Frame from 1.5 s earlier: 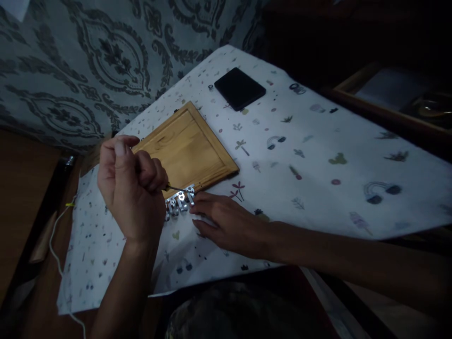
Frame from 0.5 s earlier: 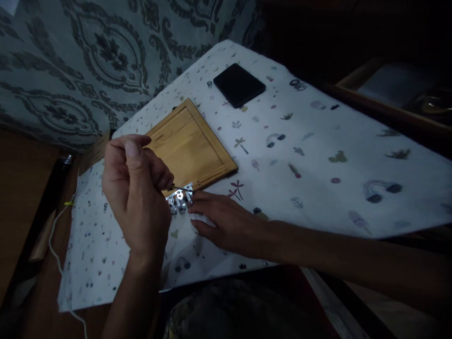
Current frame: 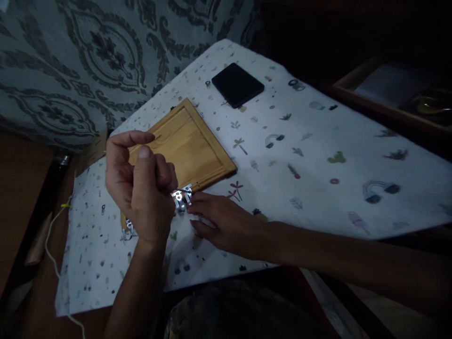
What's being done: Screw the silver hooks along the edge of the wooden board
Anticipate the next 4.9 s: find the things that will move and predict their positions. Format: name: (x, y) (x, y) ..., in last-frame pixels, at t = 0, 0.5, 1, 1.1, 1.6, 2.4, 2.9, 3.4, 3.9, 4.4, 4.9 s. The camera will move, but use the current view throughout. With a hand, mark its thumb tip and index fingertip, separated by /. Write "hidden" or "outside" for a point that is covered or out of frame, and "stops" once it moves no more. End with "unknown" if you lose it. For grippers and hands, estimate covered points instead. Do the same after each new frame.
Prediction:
small yellow-handled screwdriver: (177, 189) (176, 185) (150, 191) (161, 197) (169, 197) (159, 192) (167, 200) (169, 196) (167, 196) (167, 195) (165, 193)
left hand: (152, 140)/(152, 148) (171, 147)/(159, 149) (109, 141)/(140, 152) (115, 144)/(143, 159) (131, 134)/(154, 160) (132, 136)/(148, 159) (107, 136)/(133, 160) (127, 133)/(143, 161) (129, 134)/(144, 160) (136, 136)/(148, 157) (127, 137)/(141, 157)

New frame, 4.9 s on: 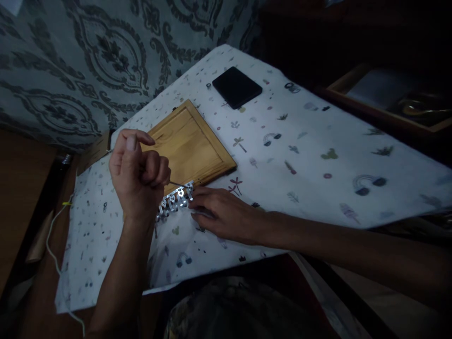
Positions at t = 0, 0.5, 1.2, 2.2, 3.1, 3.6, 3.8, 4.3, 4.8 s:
small yellow-handled screwdriver: (172, 183) (172, 180) (173, 181) (176, 182) (183, 182) (189, 177) (189, 178) (175, 182) (176, 183)
left hand: (140, 130)/(150, 149) (136, 127)/(146, 145) (145, 135)/(155, 148) (151, 137)/(157, 150) (151, 128)/(168, 152) (175, 120)/(174, 147) (182, 126)/(177, 145) (151, 124)/(161, 140) (153, 117)/(166, 148)

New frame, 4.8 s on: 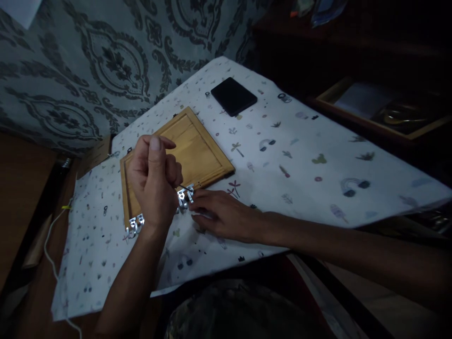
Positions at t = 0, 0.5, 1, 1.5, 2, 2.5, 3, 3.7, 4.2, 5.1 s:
small yellow-handled screwdriver: (180, 186) (182, 184) (178, 186) (174, 188) (179, 185) (180, 181) (177, 186) (170, 178) (173, 186) (178, 185)
left hand: (161, 127)/(171, 154) (175, 126)/(173, 149) (184, 141)/(187, 156) (152, 133)/(164, 152) (162, 131)/(175, 156) (171, 131)/(184, 152) (155, 128)/(176, 158) (171, 137)/(179, 158) (131, 134)/(158, 159) (151, 140)/(170, 161)

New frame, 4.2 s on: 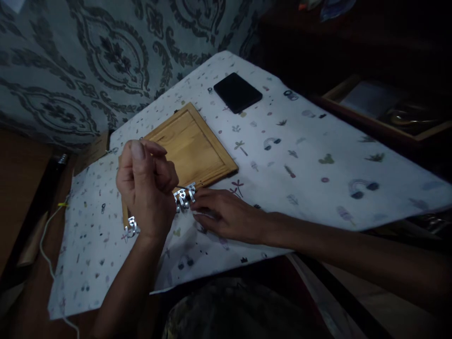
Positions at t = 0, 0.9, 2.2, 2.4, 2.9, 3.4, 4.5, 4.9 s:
small yellow-handled screwdriver: (178, 186) (183, 185) (188, 184) (189, 185) (184, 186) (182, 185) (188, 184) (177, 182)
left hand: (133, 129)/(161, 157) (155, 136)/(174, 159) (176, 137)/(181, 158) (177, 146)/(181, 163) (168, 142)/(171, 160) (160, 140)/(166, 157) (171, 152)/(179, 163) (175, 142)/(187, 157)

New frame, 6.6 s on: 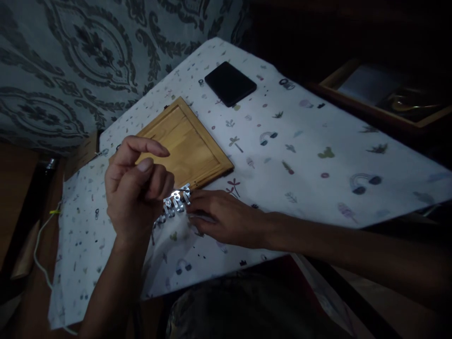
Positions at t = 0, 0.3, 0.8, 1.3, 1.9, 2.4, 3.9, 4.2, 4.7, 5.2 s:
small yellow-handled screwdriver: (175, 188) (167, 190) (167, 192) (167, 193) (165, 193) (171, 192) (180, 181) (175, 189) (169, 198) (172, 198)
left hand: (151, 154)/(163, 158) (136, 154)/(141, 158) (143, 160)/(146, 160) (142, 161)/(144, 163) (137, 161)/(140, 160) (152, 167)/(157, 166) (168, 139)/(168, 154) (142, 131)/(164, 151) (133, 138)/(152, 159) (149, 138)/(164, 161)

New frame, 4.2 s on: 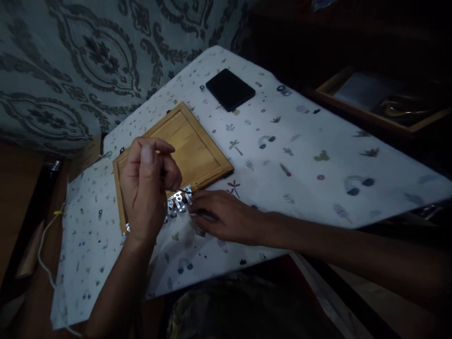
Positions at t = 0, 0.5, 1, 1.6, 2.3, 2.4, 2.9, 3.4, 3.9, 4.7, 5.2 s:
small yellow-handled screwdriver: (179, 188) (174, 197) (177, 196) (178, 190) (174, 199) (175, 198) (175, 196) (176, 195) (173, 193) (166, 191) (168, 191)
left hand: (151, 136)/(170, 154) (143, 143)/(159, 162) (158, 142)/(170, 163) (162, 157)/(174, 172) (149, 144)/(165, 164) (150, 142)/(164, 164) (183, 148)/(184, 166) (156, 145)/(164, 156) (157, 136)/(166, 160) (132, 139)/(144, 167) (139, 143)/(149, 166)

